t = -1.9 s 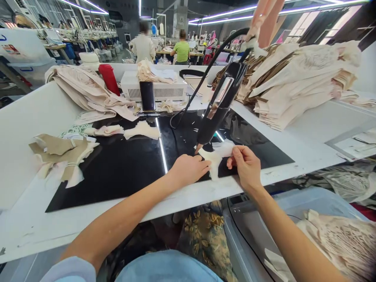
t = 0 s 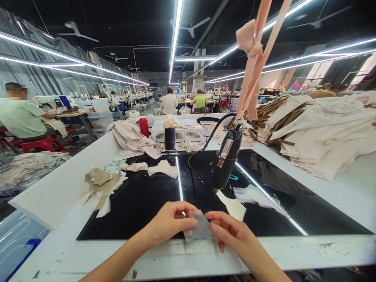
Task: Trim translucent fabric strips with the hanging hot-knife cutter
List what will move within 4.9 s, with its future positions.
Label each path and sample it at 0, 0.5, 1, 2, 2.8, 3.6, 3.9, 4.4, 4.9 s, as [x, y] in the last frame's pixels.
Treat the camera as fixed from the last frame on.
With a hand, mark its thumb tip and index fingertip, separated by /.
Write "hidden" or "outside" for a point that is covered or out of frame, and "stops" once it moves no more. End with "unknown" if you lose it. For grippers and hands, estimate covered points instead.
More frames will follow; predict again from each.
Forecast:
translucent fabric piece: [199, 227] [186, 234] [173, 228] [172, 213] [178, 206] stops
translucent fabric piece: hidden hidden hidden hidden hidden [252, 192] [288, 191] [227, 212] [181, 240]
left hand: [200, 224]/[200, 217] [185, 217]/[180, 223] [173, 214]/[167, 219] [176, 200]/[176, 209] [171, 211]/[176, 207] [170, 208]/[173, 206] [169, 207]/[172, 205] [176, 212]/[180, 215] [183, 241]/[179, 251]

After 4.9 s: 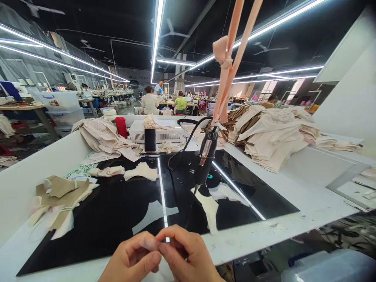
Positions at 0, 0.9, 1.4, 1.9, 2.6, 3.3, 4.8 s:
translucent fabric piece: [157, 249] [145, 251] [156, 260] [148, 259] [156, 218] [154, 213] [156, 206]
left hand: [160, 250]/[156, 261] [141, 229]/[132, 248] [151, 272]/outside [145, 246]/[151, 252] [156, 212]/[155, 217] [151, 216]/[150, 221] [159, 214]/[161, 216]
right hand: [156, 247]/[151, 245] [164, 246]/[180, 265] [167, 241]/[158, 251] [155, 242]/[161, 258] [168, 213]/[167, 220] [164, 208]/[162, 212] [164, 209]/[163, 212]

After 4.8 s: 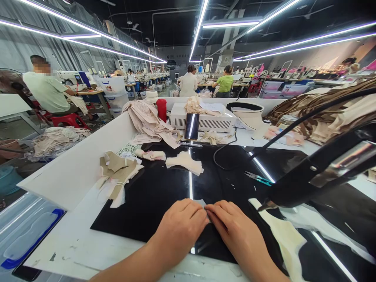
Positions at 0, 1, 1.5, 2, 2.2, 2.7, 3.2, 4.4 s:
black hot-knife cutter: [323, 171] [323, 171] [305, 163] [270, 175] [272, 172] [274, 171] [272, 173] [301, 174]
translucent fabric piece: [203, 208] [203, 208] [203, 208] [203, 208] [203, 208] [203, 208] [203, 208] [219, 230]
translucent fabric piece: [202, 206] [218, 231] stops
left hand: [206, 217]/[206, 218] [215, 237]/[216, 233] [217, 241]/[216, 235] [219, 241]/[214, 234] [220, 241]/[214, 234] [218, 241]/[214, 235] [219, 241]/[214, 235] [218, 246]/[218, 235]
right hand: [211, 211]/[206, 211] [335, 203]/outside [265, 175]/[275, 153] [234, 181]/[250, 161] [240, 181]/[254, 160] [241, 179]/[256, 159] [238, 178]/[252, 161] [259, 180]/[272, 157]

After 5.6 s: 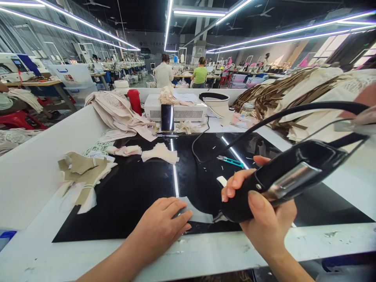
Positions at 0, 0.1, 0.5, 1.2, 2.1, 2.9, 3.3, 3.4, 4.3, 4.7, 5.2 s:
black hot-knife cutter: [283, 179] [278, 179] [261, 177] [198, 168] [192, 175] [226, 159] [220, 163] [219, 164] [215, 181] [223, 172] [232, 163]
translucent fabric piece: [192, 211] [192, 211] [192, 211] [166, 218] [183, 217] [183, 217] [183, 217] [183, 217] [183, 217] [181, 212] [173, 201]
translucent fabric piece: [192, 211] [192, 211] [192, 211] [166, 218] [183, 217] [183, 217] [183, 217] [183, 217] [183, 217] [181, 212] [173, 201]
left hand: [191, 223]/[192, 215] [191, 223]/[193, 215] [186, 221]/[194, 210] [161, 224]/[163, 212] [153, 213]/[163, 212] [176, 231]/[188, 204] [179, 237]/[187, 205] [179, 241]/[187, 205] [179, 244]/[190, 204] [176, 233]/[180, 218] [157, 188]/[166, 188]
right hand: [247, 187]/[256, 160] [244, 185]/[254, 159] [234, 181]/[243, 158] [172, 178]/[187, 155] [165, 185]/[179, 165] [197, 168]/[209, 152] [193, 173]/[204, 155] [193, 174]/[204, 156] [187, 196]/[195, 170] [197, 185]/[205, 161] [205, 170]/[215, 152]

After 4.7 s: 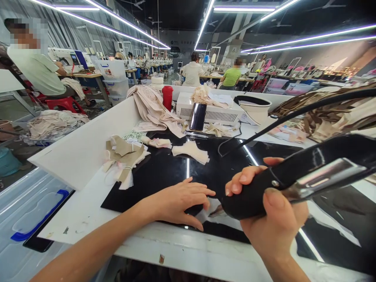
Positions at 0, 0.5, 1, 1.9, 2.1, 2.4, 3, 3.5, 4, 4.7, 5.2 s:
black hot-knife cutter: [303, 179] [310, 170] [283, 162] [291, 173] [295, 181] [292, 182] [317, 166] [293, 174] [294, 170] [296, 184] [310, 179]
translucent fabric piece: [211, 211] [201, 198] [200, 204] [201, 206] [201, 206] [201, 206] [213, 204] stops
translucent fabric piece: [211, 211] [201, 198] [200, 204] [201, 206] [201, 206] [201, 206] [213, 204] stops
left hand: [204, 230]/[209, 216] [186, 182]/[195, 184] [206, 233]/[212, 199] [205, 231]/[216, 199] [204, 232]/[217, 199] [204, 231]/[215, 199] [207, 211]/[211, 214] [203, 211]/[208, 213] [201, 220]/[210, 212] [202, 229]/[212, 213] [202, 227]/[207, 216]
right hand: [265, 186]/[267, 163] [268, 172]/[277, 156] [246, 165]/[256, 153] [252, 180]/[258, 163] [254, 189]/[257, 169] [253, 189]/[256, 170] [273, 167]/[288, 156] [253, 177]/[263, 161] [254, 168]/[268, 156] [254, 185]/[263, 168] [264, 179]/[276, 164]

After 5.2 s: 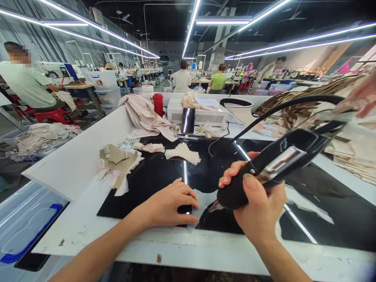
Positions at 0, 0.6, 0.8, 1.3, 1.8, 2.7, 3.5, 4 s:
black hot-knife cutter: [270, 166] [275, 158] [273, 157] [282, 151] [273, 153] [277, 143] [312, 148] [312, 148]
translucent fabric piece: [204, 201] [204, 201] [205, 200] [205, 200] [205, 200] [197, 202] [193, 202] [191, 186]
translucent fabric piece: [204, 201] [204, 201] [205, 200] [205, 200] [205, 200] [197, 202] [193, 202] [191, 186]
left hand: [197, 225]/[201, 213] [202, 221]/[209, 203] [202, 221]/[210, 203] [201, 220]/[208, 203] [201, 219]/[208, 201] [192, 193]/[194, 195] [192, 191]/[193, 192] [190, 187]/[189, 173]
right hand: [240, 171]/[250, 157] [240, 160]/[251, 152] [237, 160]/[248, 154] [247, 155]/[258, 150] [242, 154]/[250, 153] [260, 159]/[275, 146] [199, 186]/[195, 189] [199, 182]/[195, 188]

